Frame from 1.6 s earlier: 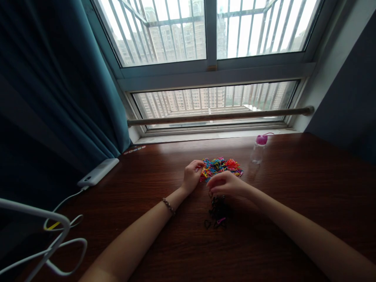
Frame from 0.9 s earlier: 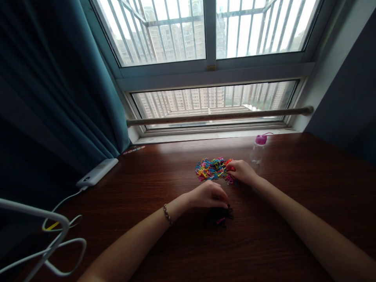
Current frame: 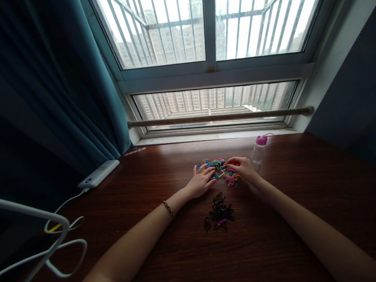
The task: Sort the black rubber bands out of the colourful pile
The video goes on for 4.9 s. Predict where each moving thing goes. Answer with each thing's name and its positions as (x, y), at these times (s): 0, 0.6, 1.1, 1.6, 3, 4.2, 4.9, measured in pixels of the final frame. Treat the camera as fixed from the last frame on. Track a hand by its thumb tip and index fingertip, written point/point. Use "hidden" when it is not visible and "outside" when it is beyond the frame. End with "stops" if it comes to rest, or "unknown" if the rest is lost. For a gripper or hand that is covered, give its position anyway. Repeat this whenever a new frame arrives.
black rubber band: (226, 165) (218, 185) hidden hidden hidden hidden hidden
left hand: (215, 181)/(218, 171) (205, 167)/(208, 161) (210, 174)/(211, 166) (208, 171)/(207, 166) (228, 201)/(227, 200) (202, 170)/(207, 166) (203, 173)/(208, 171)
right hand: (227, 165)/(226, 165) (217, 185)/(216, 184) (219, 177)/(215, 173) (220, 175)/(216, 172) (219, 177)/(214, 172) (216, 192)/(218, 202) (215, 170)/(211, 170)

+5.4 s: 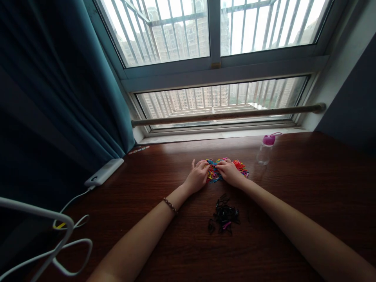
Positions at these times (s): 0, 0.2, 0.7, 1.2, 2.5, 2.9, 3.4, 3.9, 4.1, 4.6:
black rubber band: hidden hidden (206, 168) (228, 200) hidden hidden hidden hidden hidden hidden
black rubber band: hidden hidden hidden hidden hidden hidden hidden (215, 166) (209, 166) (216, 195)
left hand: (207, 173)/(212, 168) (206, 169)/(209, 164) (208, 168)/(209, 166) (225, 198)/(229, 197) (206, 166)/(209, 164) (212, 171)/(215, 164) (212, 171)/(216, 163) (212, 171)/(217, 168) (209, 168)/(211, 166) (215, 194)/(216, 193)
right hand: (217, 169)/(214, 171) (217, 170)/(214, 170) (220, 165)/(217, 167) (221, 161)/(223, 160) (210, 177)/(206, 179) (220, 168)/(215, 166) (221, 163)/(220, 162) (217, 169)/(216, 164) (218, 168)/(217, 167) (221, 164)/(221, 162)

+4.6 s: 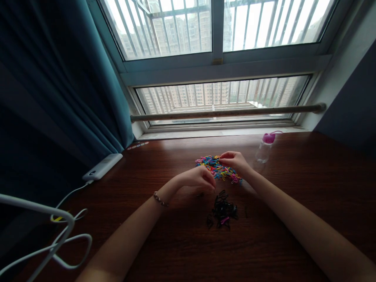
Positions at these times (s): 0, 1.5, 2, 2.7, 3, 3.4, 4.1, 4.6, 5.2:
purple rubber band: (225, 220) hidden hidden (220, 209) (223, 170) hidden hidden hidden hidden
black rubber band: hidden hidden hidden hidden hidden hidden hidden (203, 161) (227, 198)
left hand: (214, 190)/(216, 189) (201, 208)/(203, 208) (205, 217)/(204, 216) (206, 222)/(203, 220) (213, 194)/(211, 195) (208, 168)/(212, 166) (207, 166)/(211, 164) (204, 163)/(204, 159) (226, 197)/(229, 198)
right hand: (220, 160)/(220, 159) (224, 215)/(219, 213) (220, 214)/(216, 212) (222, 208)/(221, 210) (223, 173)/(222, 175) (232, 156)/(229, 156) (219, 165)/(214, 161) (222, 162)/(220, 161) (225, 157)/(224, 156)

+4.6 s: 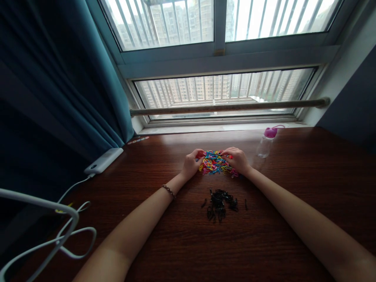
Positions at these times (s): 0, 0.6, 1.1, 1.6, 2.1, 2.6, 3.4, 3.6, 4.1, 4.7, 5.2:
black rubber band: (203, 156) (227, 192) hidden hidden hidden hidden hidden hidden hidden hidden hidden
black rubber band: hidden hidden hidden hidden hidden (224, 154) (222, 178) hidden hidden hidden hidden
black rubber band: hidden hidden hidden hidden hidden hidden hidden (213, 161) (222, 180) hidden hidden
left hand: (204, 158)/(205, 154) (226, 190)/(229, 191) (219, 171)/(219, 172) (210, 163)/(214, 159) (212, 165)/(215, 165) (212, 165)/(216, 162) (210, 165)/(215, 163) (211, 166)/(216, 164) (215, 176)/(217, 182) (215, 174)/(220, 176) (215, 168)/(218, 169)
right hand: (222, 157)/(221, 156) (226, 151)/(225, 151) (225, 163)/(224, 164) (218, 158)/(214, 155) (218, 160)/(212, 157) (224, 154)/(223, 154) (225, 173)/(221, 174) (225, 156)/(224, 159) (226, 154)/(222, 150) (228, 156)/(220, 155) (228, 159)/(220, 159)

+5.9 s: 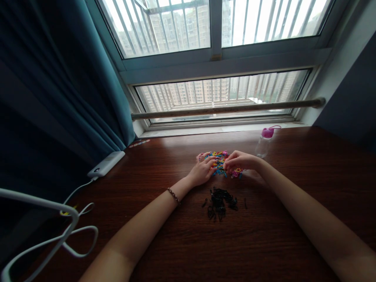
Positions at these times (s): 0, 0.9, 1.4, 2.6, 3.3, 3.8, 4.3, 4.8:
black rubber band: hidden hidden (214, 158) (228, 189) hidden hidden hidden hidden
black rubber band: hidden hidden hidden hidden hidden (229, 152) (231, 144) (237, 185)
left hand: (216, 169)/(218, 164) (218, 171)/(220, 164) (214, 166)/(218, 160) (222, 191)/(228, 191) (215, 161)/(217, 159) (221, 157)/(222, 157) (224, 160)/(228, 158) (224, 161)/(227, 160)
right hand: (227, 166)/(224, 169) (235, 144)/(232, 146) (230, 152)/(230, 157) (228, 153)/(229, 157) (227, 153)/(228, 158) (228, 151)/(228, 157) (235, 140)/(230, 144) (235, 166)/(231, 173)

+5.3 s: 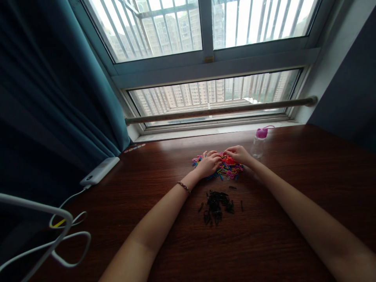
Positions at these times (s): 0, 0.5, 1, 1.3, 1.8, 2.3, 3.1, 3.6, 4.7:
black rubber band: hidden hidden (214, 157) (218, 171) (210, 188) (208, 191) stops
black rubber band: hidden hidden hidden hidden hidden hidden (223, 150) (219, 175) hidden
left hand: (221, 163)/(223, 160) (220, 160)/(221, 159) (215, 158)/(217, 158) (217, 172)/(220, 169) (209, 186)/(214, 186) (208, 187)/(212, 190) (215, 160)/(216, 162) stops
right hand: (225, 153)/(223, 155) (225, 156)/(223, 158) (225, 155)/(222, 157) (225, 155)/(223, 157) (222, 159)/(219, 159) (222, 160)/(219, 158) (223, 151)/(224, 151) (226, 171)/(220, 172) (223, 162)/(221, 164)

